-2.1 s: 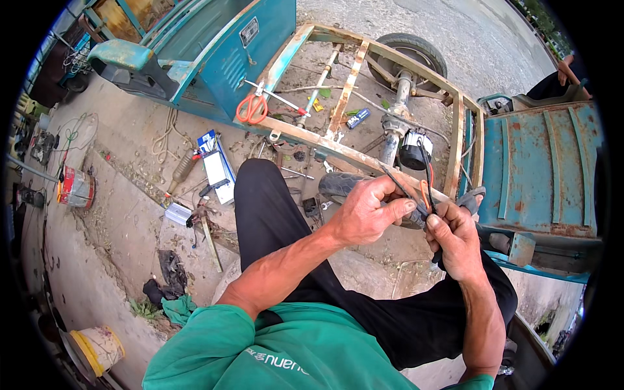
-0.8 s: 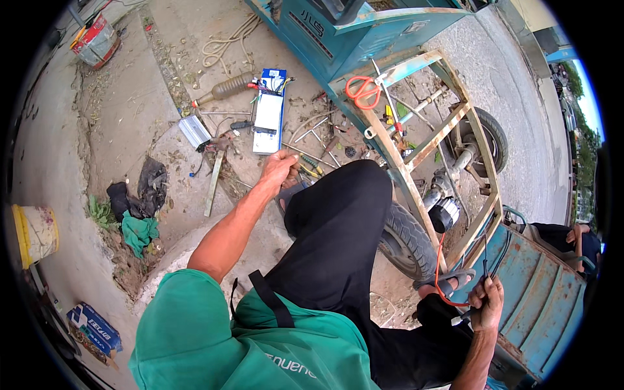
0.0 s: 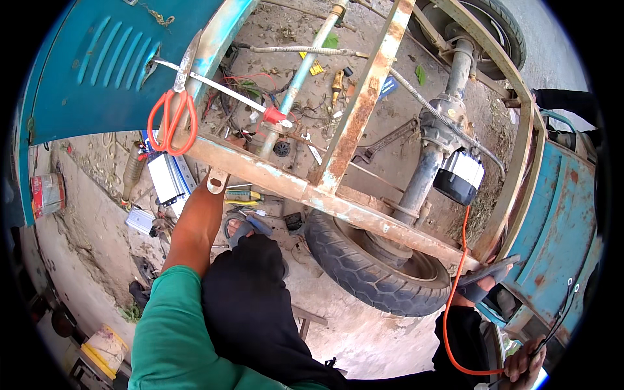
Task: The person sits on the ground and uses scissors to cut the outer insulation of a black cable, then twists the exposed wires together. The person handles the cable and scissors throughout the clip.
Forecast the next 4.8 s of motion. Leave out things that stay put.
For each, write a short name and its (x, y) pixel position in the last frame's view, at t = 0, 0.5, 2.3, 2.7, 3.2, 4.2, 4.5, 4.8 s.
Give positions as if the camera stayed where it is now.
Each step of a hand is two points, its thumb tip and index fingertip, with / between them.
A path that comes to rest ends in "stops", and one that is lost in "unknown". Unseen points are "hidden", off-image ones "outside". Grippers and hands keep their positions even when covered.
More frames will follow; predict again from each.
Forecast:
orange motor cable with black leads and white plug: (450, 351) (451, 357) (416, 349) (379, 328) stops
black sleeved wiring harness: (232, 122) (216, 174) (180, 213) (183, 217) (180, 213) (195, 189) (200, 207) (209, 209)
thin red wire: hidden hidden hidden hidden hidden (231, 182) (225, 205) (226, 218)
left hand: (239, 139)/(244, 140) (219, 199)/(217, 202) (186, 238)/(190, 239) (194, 235)/(198, 236) (189, 243)/(195, 244) (191, 158)/(197, 163) (186, 159)/(194, 162) (206, 181)/(211, 185)
right hand: (543, 355)/(535, 348) (524, 381)/(527, 359) (351, 295)/(362, 282) (319, 265)/(332, 243) (179, 201)/(195, 185) (202, 217)/(210, 216) (206, 238)/(205, 236) (210, 235)/(208, 229)

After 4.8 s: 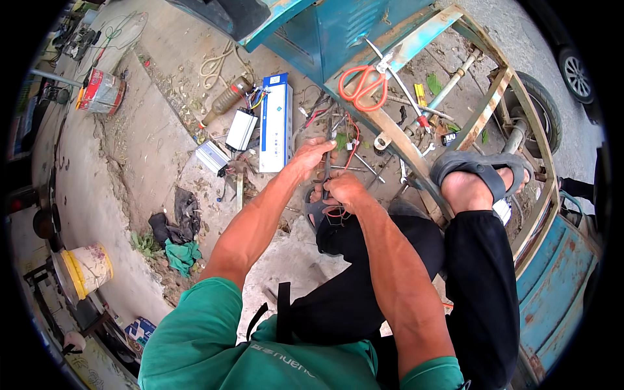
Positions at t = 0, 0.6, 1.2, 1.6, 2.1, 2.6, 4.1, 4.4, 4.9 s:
black sleeved wiring harness: (328, 164) (333, 159) (330, 159) (319, 163) (325, 165) (314, 158) (312, 155) (319, 158) (282, 144)
thin red wire: (343, 175) (339, 204) (335, 208) (331, 209) (334, 206) (330, 203) (348, 165) (349, 166) (295, 156)
left hand: (334, 142)/(334, 147) (328, 159)/(331, 164) (323, 176)/(321, 174) (309, 176)/(309, 173) (324, 169)/(319, 166) (317, 159)/(318, 162) (319, 110)/(323, 116) (320, 145)/(325, 154) (267, 162)/(279, 164)
right hand: (323, 184)/(318, 180) (336, 175)/(339, 175) (332, 178)/(339, 175) (324, 178)/(320, 177) (326, 183)/(330, 178) (323, 178)/(320, 177) (322, 194)/(320, 188) (324, 194)/(323, 190) (317, 194)/(318, 177)

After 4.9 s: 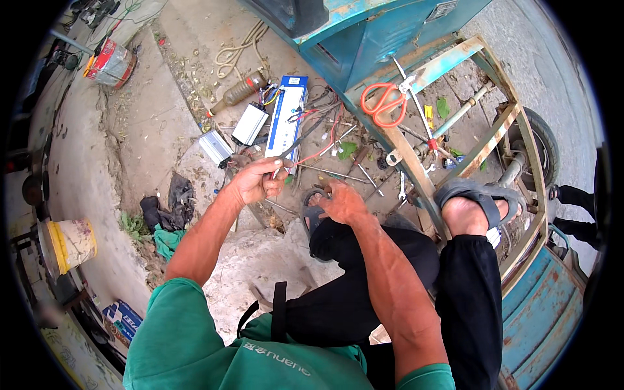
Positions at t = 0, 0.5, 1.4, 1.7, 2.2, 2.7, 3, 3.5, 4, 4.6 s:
black sleeved wiring harness: (294, 144) (292, 144) (311, 143) (311, 143) (311, 143) (311, 143) (311, 143) (311, 143) hidden hidden
thin red wire: (307, 159) (303, 168) (259, 248) (262, 219) (249, 200) (237, 197) (260, 202) (253, 188) hidden hidden
left hand: (279, 160)/(289, 164) (265, 154)/(291, 158) (289, 198)/(302, 190) (265, 217)/(269, 215) (240, 222)/(240, 224) (229, 221)/(228, 220) (243, 218)/(243, 216) (240, 213)/(234, 201) (320, 157)/(323, 141) (429, 239)/(428, 230)
right hand: (321, 198)/(323, 182) (310, 197)/(306, 172) (256, 288)/(249, 285) (289, 260)/(289, 252) (317, 247)/(309, 239) (553, 335)/(553, 318) unknown

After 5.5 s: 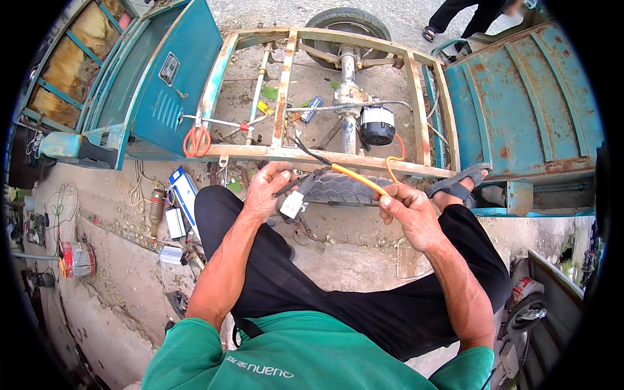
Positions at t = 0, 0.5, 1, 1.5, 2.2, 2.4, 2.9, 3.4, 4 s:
orange motor cable with black leads and white plug: (375, 187) (369, 228) (380, 228) (393, 223) (365, 235) (355, 237) (379, 233) (378, 240) (365, 235)
left hand: (285, 171)/(292, 168) (321, 172)/(340, 178) (337, 196)/(344, 192) (326, 185)/(332, 183) (349, 208)/(351, 202) (349, 211)/(352, 206) (326, 205)/(330, 205) (335, 207)/(338, 206) (328, 203)/(336, 206)
right hand: (381, 200)/(373, 201) (353, 223)/(348, 221) (363, 213)/(362, 209) (370, 208)/(373, 205) (367, 216)/(370, 212) (364, 219)/(366, 213) (350, 225)/(354, 222) (353, 227)/(356, 225) (355, 226)/(359, 224)

